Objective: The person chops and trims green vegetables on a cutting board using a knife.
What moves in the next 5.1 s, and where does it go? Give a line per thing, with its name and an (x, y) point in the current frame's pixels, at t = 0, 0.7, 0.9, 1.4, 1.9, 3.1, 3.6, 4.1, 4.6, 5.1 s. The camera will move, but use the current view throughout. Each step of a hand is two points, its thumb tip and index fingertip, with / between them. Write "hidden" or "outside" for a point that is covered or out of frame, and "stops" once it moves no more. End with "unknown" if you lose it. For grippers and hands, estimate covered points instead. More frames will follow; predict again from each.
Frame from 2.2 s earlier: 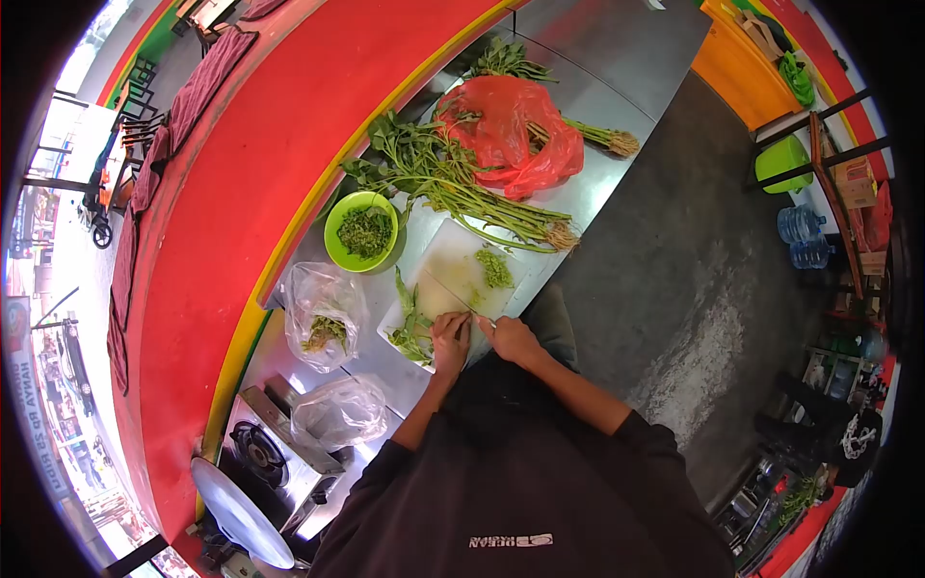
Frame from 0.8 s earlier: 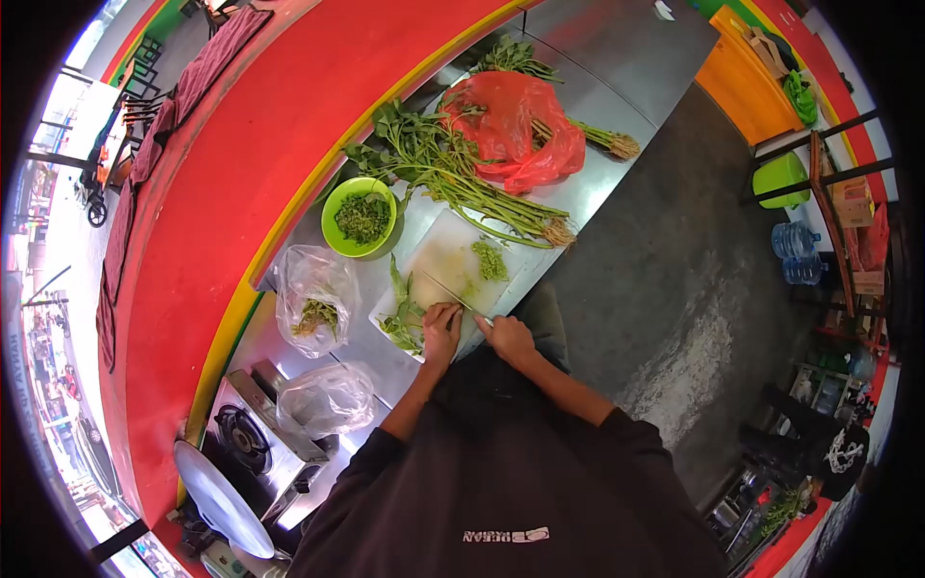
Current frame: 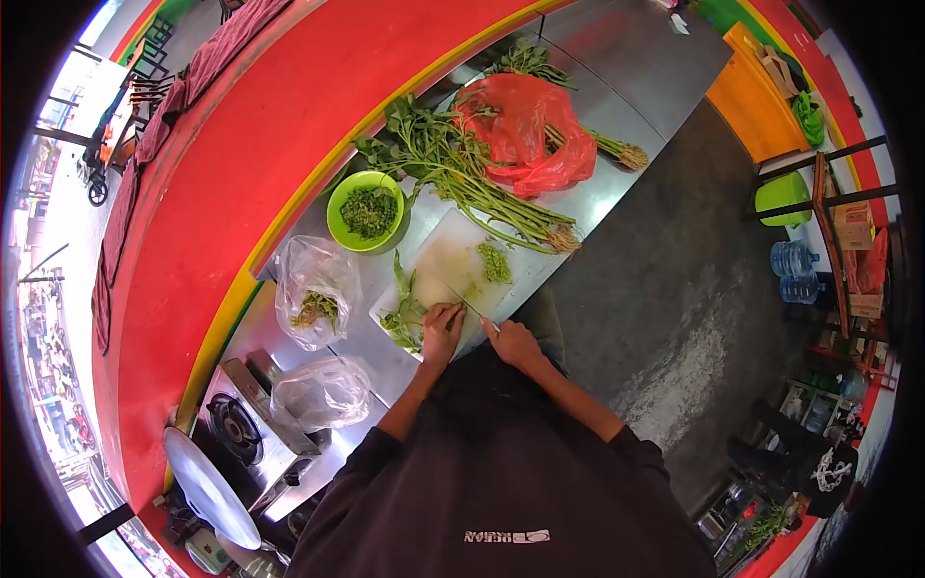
kitchen knife: (468, 305) (468, 307) (464, 302) (467, 303) (476, 309) (483, 273) (475, 300) (497, 283) (496, 315) (533, 333)
small bunch of green stems: (464, 305) (461, 306) (461, 306) (462, 304) (461, 302) (470, 283) (451, 301) hidden hidden hidden
left hand: (462, 312)/(461, 305) (462, 312)/(461, 306) (461, 312)/(461, 307) (460, 311)/(460, 307) (459, 309)/(459, 303) (473, 288)/(473, 281) (459, 298)/(456, 295) (489, 309)/(479, 307) (439, 384)/(438, 385) (438, 364)/(431, 365)
right hand: (481, 323)/(500, 338) (483, 325)/(504, 339) (481, 325)/(505, 337) (484, 326)/(507, 338) (487, 324)/(507, 338) (502, 300)/(513, 317) (494, 313)/(510, 322) (525, 310)/(533, 327) (535, 330)/(550, 339) (563, 353)/(581, 356)

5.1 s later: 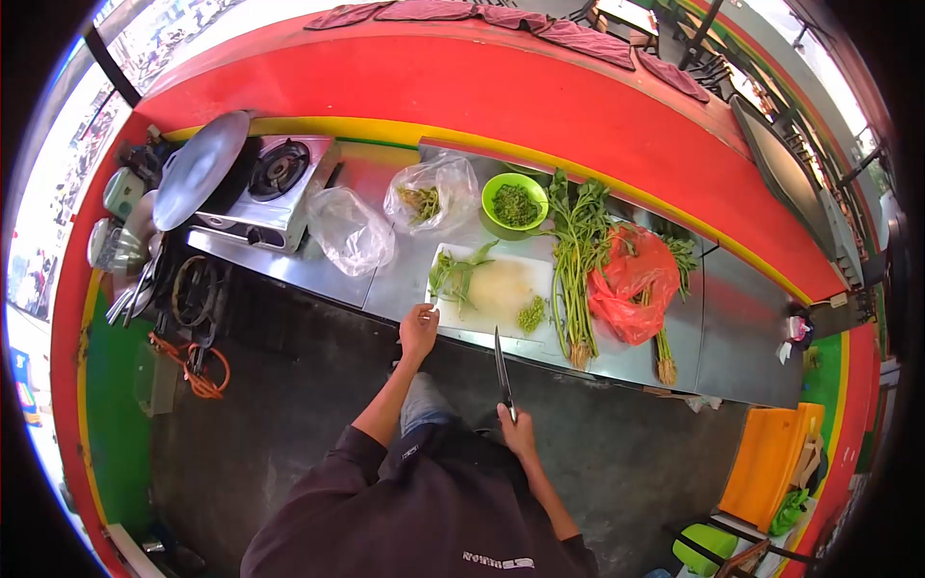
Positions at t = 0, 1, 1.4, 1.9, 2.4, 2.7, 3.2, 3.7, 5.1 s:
kitchen knife: (503, 371) (468, 242) (508, 244) (539, 264) (518, 263) (514, 274) (495, 271) (470, 275) (468, 264)
bunch of leafy green sprigs: (452, 276) (445, 273) (454, 275) (453, 265) (402, 283) (432, 312) (444, 315) (455, 319) (458, 315)
left hand: (437, 310)/(431, 307) (451, 294)/(450, 286) (444, 286)/(443, 273) (445, 253)/(444, 245) (405, 261)/(408, 257) (449, 302)/(450, 299) (457, 302)/(460, 297) (462, 302)/(463, 298) (452, 303)/(455, 292)
right hand: (502, 403)/(506, 423) (460, 276)/(466, 287) (490, 281)/(487, 290) (513, 304)/(506, 306) (501, 302)/(495, 307) (495, 311)/(492, 312) (486, 306)/(486, 304) (467, 306)/(474, 296) (468, 303)/(473, 298)

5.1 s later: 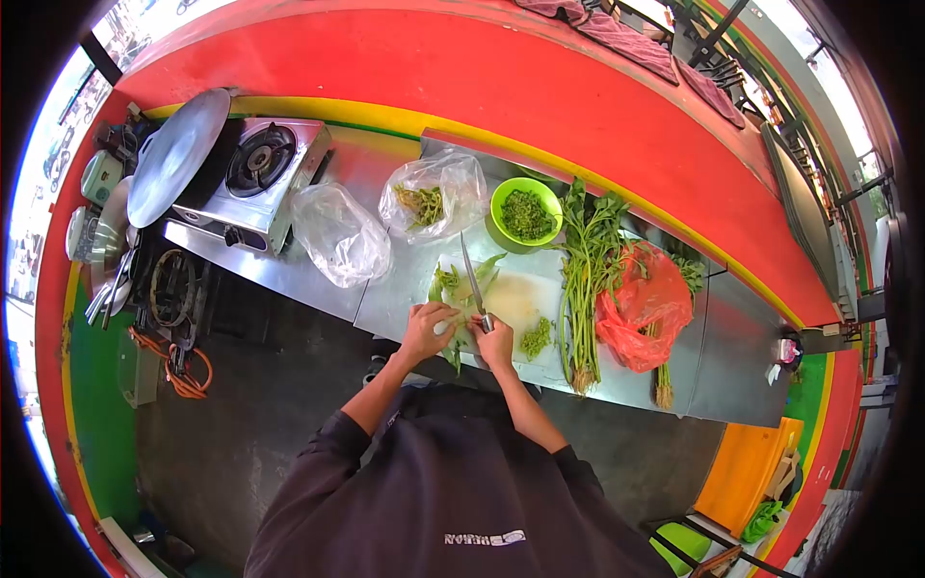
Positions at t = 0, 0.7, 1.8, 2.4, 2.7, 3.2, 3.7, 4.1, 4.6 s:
left hand: (455, 327)/(458, 315) (445, 312)/(441, 308) (439, 294)/(435, 296) (420, 298)/(421, 290) (428, 307)/(428, 289) (430, 301)/(431, 292) (470, 324)/(469, 321) (473, 328)/(478, 322) (469, 334)/(478, 320)

